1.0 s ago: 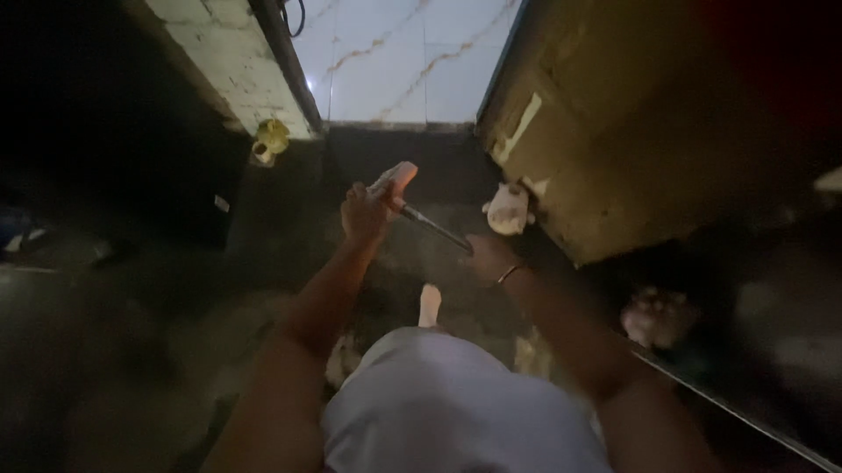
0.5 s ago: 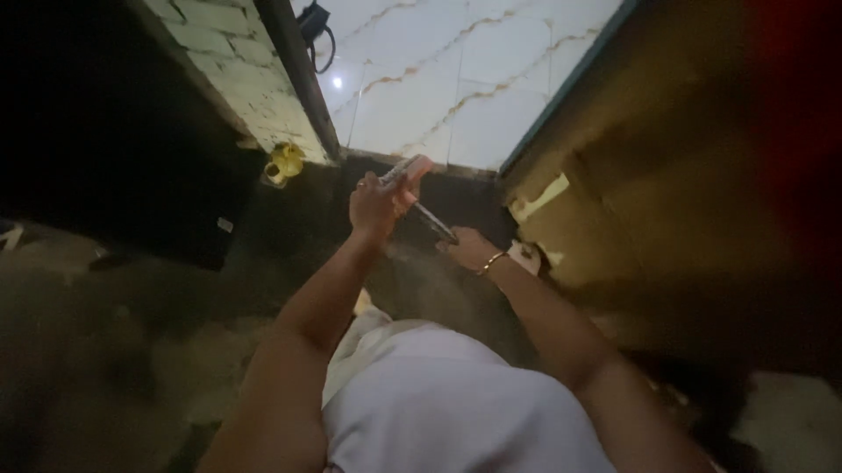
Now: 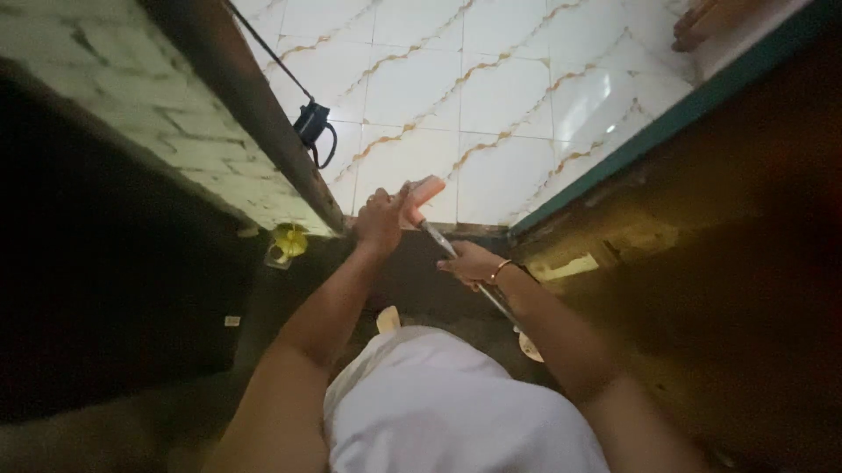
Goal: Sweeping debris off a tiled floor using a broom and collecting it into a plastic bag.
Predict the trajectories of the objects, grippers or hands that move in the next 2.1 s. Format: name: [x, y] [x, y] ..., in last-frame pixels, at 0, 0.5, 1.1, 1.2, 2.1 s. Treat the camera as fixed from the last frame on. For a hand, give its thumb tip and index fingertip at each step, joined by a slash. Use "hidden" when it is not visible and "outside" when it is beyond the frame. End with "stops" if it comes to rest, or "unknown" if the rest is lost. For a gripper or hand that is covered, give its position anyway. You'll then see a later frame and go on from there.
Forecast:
pink-headed broom with metal handle: [439, 239] [446, 132] [465, 35] [464, 19] outside
left hand: [394, 211]/[407, 184] [413, 97]/[421, 74] [427, 4]/outside outside outside
right hand: [440, 262]/[445, 253] [445, 150]/[453, 148] [457, 43]/[463, 40] [453, 28]/[460, 28] outside

